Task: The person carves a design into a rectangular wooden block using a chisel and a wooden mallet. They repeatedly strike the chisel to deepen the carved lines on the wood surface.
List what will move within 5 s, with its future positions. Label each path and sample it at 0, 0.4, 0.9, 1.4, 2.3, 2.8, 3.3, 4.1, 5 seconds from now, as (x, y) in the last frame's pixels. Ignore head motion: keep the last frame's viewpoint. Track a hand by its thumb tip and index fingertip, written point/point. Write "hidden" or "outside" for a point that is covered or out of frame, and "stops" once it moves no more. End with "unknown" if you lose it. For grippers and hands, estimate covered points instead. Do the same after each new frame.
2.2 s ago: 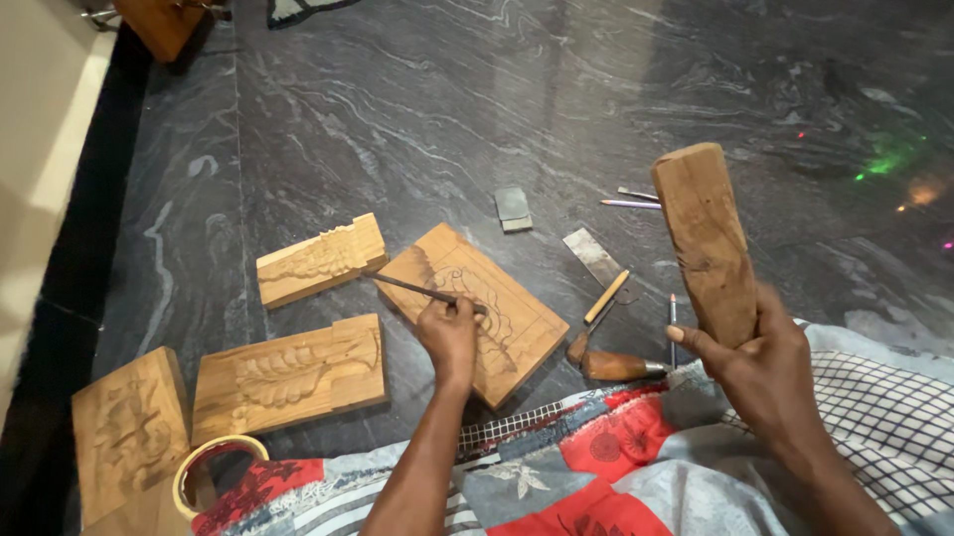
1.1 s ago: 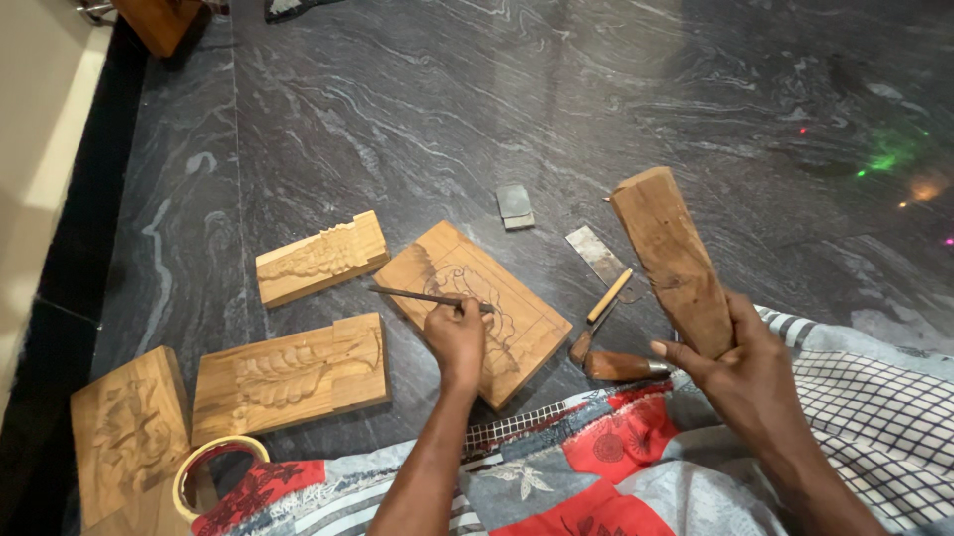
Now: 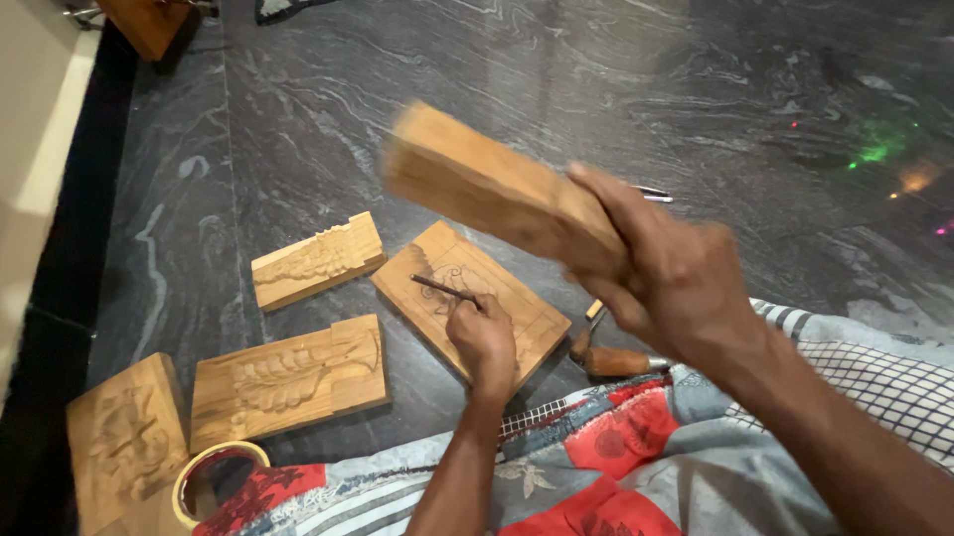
wooden block mallet: (507, 194) (412, 230) (526, 185) (480, 114) (398, 135) (459, 96) (411, 75) (613, 138) (533, 93)
thin dark metal chisel: (452, 292) (451, 290) (430, 293) (429, 294) (454, 288) (433, 293) (453, 280) (438, 282) (461, 278)
right hand: (571, 282)/(586, 179) (514, 225)/(450, 164) (597, 271)/(601, 158) (570, 240)/(592, 92) (493, 220)/(480, 79) (562, 218)/(575, 60) (526, 219)/(556, 40) (627, 271)/(670, 146) (551, 238)/(592, 111)

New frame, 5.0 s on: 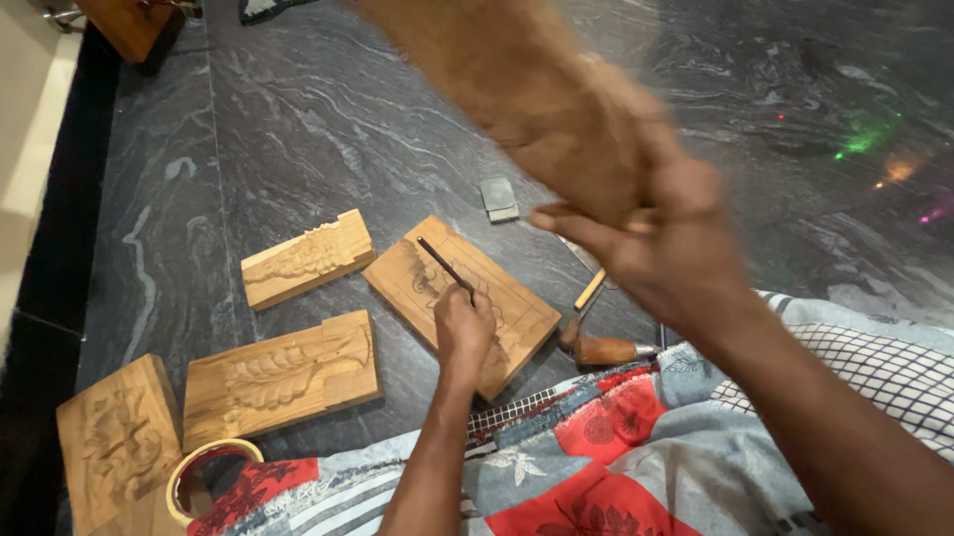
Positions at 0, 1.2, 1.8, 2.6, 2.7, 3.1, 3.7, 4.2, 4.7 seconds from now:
wooden block mallet: (514, 86) (575, 78) (560, 97) (551, 79) (547, 79) (475, 226) (620, 184) (657, 112) (471, 238)
thin dark metal chisel: (453, 274) (433, 282) (436, 282) (439, 279) (442, 280) (477, 277) (440, 284) (446, 282) (479, 286)
right hand: (536, 226)/(570, 103) (553, 223)/(621, 34) (557, 239)/(610, 75) (527, 216)/(592, 27) (531, 218)/(590, 35) (567, 249)/(526, 176) (614, 288)/(663, 195) (623, 246)/(693, 125) (559, 252)/(519, 178)

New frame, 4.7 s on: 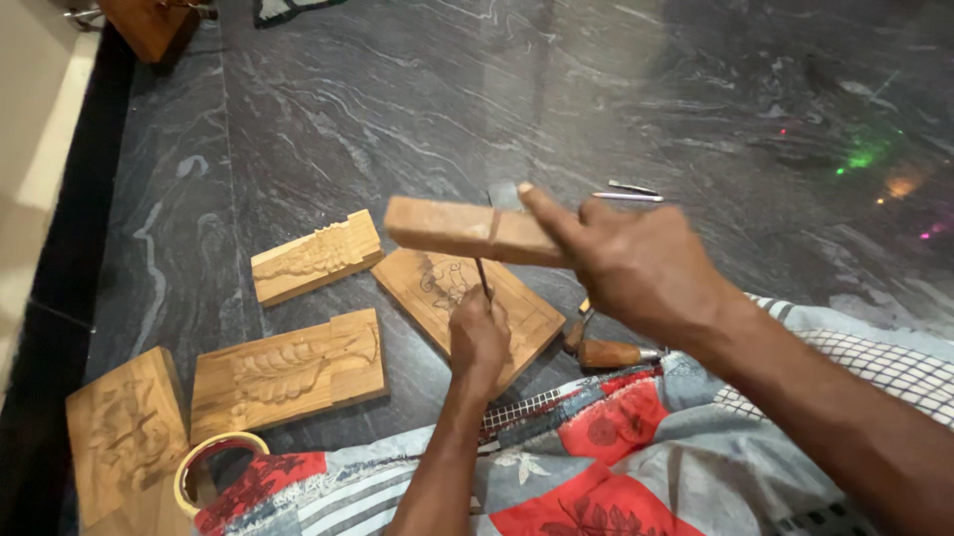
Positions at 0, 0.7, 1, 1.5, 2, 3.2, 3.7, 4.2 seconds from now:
wooden block mallet: (480, 232) (643, 146) (665, 132) (720, 108) (543, 147) (473, 181) (684, 123) (662, 130)
thin dark metal chisel: (484, 281) (449, 277) (449, 276) (455, 272) (468, 275) (473, 277) (442, 281) (448, 278)
left hand: (496, 294)/(495, 289) (479, 294)/(480, 301) (481, 295)/(479, 309) (479, 297)/(484, 303) (487, 296)/(483, 299) (488, 298)/(488, 295) (471, 300)/(472, 305) (476, 299)/(477, 307)
right hand: (567, 248)/(529, 174) (617, 264)/(672, 167) (623, 256)/(683, 162) (641, 234)/(716, 172) (578, 245)/(608, 158) (563, 217)/(542, 163) (642, 230)/(690, 171) (634, 238)/(677, 175)

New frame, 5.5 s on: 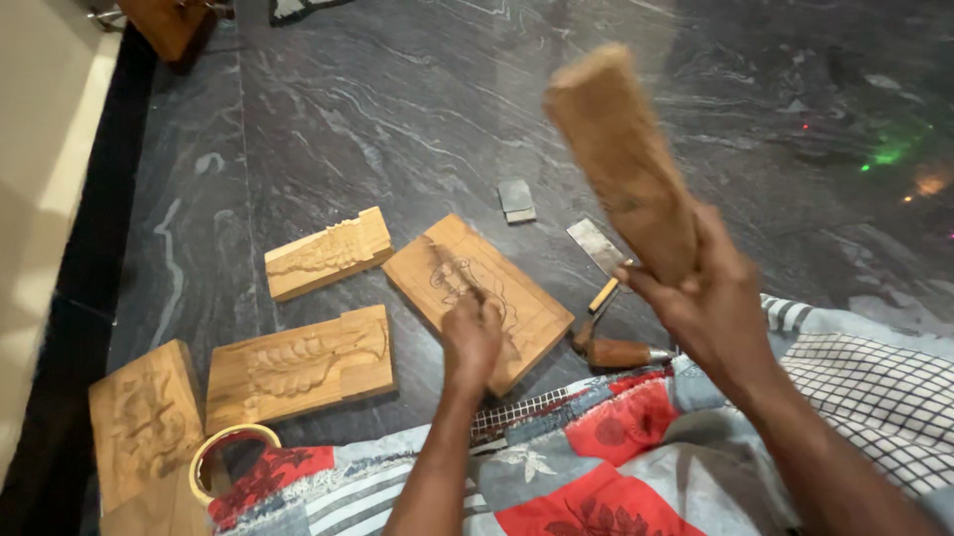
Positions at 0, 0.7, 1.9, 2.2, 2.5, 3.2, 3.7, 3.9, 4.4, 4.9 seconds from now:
wooden block mallet: (626, 164) (649, 183) (733, 209) (709, 219) (692, 225) (713, 40) (636, 166) (657, 195) (647, 199) (477, 173)
thin dark metal chisel: (462, 275) (446, 280) (401, 273) (448, 275) (454, 270) (478, 272) (446, 277) (450, 278) (459, 272) (485, 274)
left hand: (485, 301)/(484, 299) (482, 298)/(490, 305) (442, 282)/(444, 282) (485, 301)/(487, 298) (487, 302)/(490, 299) (496, 304)/(496, 300) (483, 300)/(485, 297) (485, 305)/(486, 305) (490, 303)/(489, 304) (496, 307)/(494, 300)
right hand: (616, 271)/(658, 203) (641, 282)/(679, 223) (679, 296)/(713, 290) (666, 309)/(697, 291) (658, 316)/(686, 288) (577, 166)/(613, 104) (626, 273)/(664, 207) (645, 291)/(679, 243) (635, 294)/(669, 237) (577, 181)/(562, 174)

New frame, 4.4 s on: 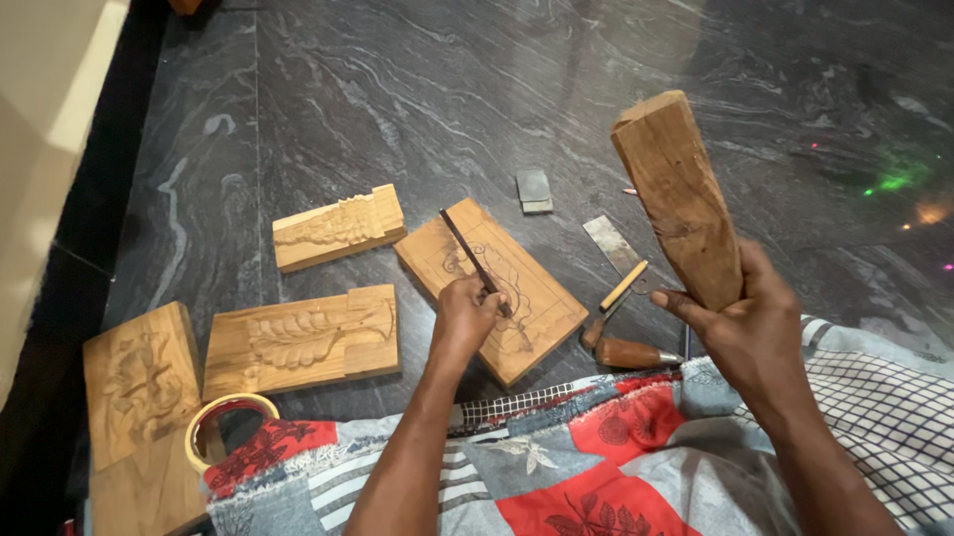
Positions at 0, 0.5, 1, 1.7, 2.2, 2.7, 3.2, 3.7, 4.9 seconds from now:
wooden block mallet: (681, 201) (510, 161) (724, 195) (719, 196) (709, 199) (727, 150) (600, 125) (715, 170) (641, 64)
thin dark metal chisel: (474, 262) (500, 266) (462, 263) (476, 262) (475, 261) (499, 262) (492, 271) (473, 263) (502, 268)
right hand: (661, 297)/(700, 242) (613, 177)/(600, 168) (679, 293)/(723, 270) (676, 295)/(718, 258) (670, 297)/(709, 267) (668, 261)/(732, 232) (640, 229)/(672, 177) (667, 273)/(709, 239) (620, 175)/(649, 161)

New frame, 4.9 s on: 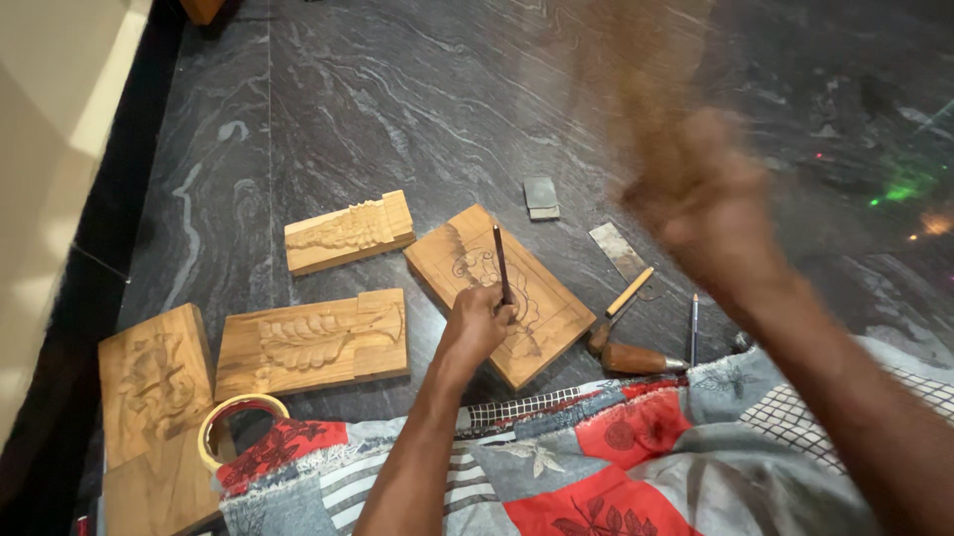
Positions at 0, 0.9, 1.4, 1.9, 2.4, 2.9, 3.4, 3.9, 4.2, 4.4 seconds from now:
wooden block mallet: (644, 74) (717, 173) (711, 170) (523, 188) (712, 191) (702, 190) (814, 102) (662, 185) (707, 214) (695, 216)
thin dark metal chisel: (504, 271) (469, 267) (492, 266) (496, 268) (461, 261) (475, 263) (499, 266) (464, 266) (459, 259) (470, 261)
left hand: (513, 308)/(512, 304) (498, 301)/(501, 301) (507, 304)/(506, 303) (508, 306)/(506, 306) (491, 296)/(491, 294) (498, 303)/(499, 299) (502, 305)/(501, 305) (486, 302)/(486, 304) (487, 299)/(490, 291) (493, 301)/(494, 297)
right hand: (623, 181)/(650, 168) (662, 276)/(704, 236) (654, 275)/(698, 232) (614, 220)/(617, 202) (660, 288)/(702, 258) (658, 289)/(702, 254) (694, 209)/(738, 209) (642, 285)/(683, 231) (669, 309)/(711, 284) (663, 310)/(702, 280)

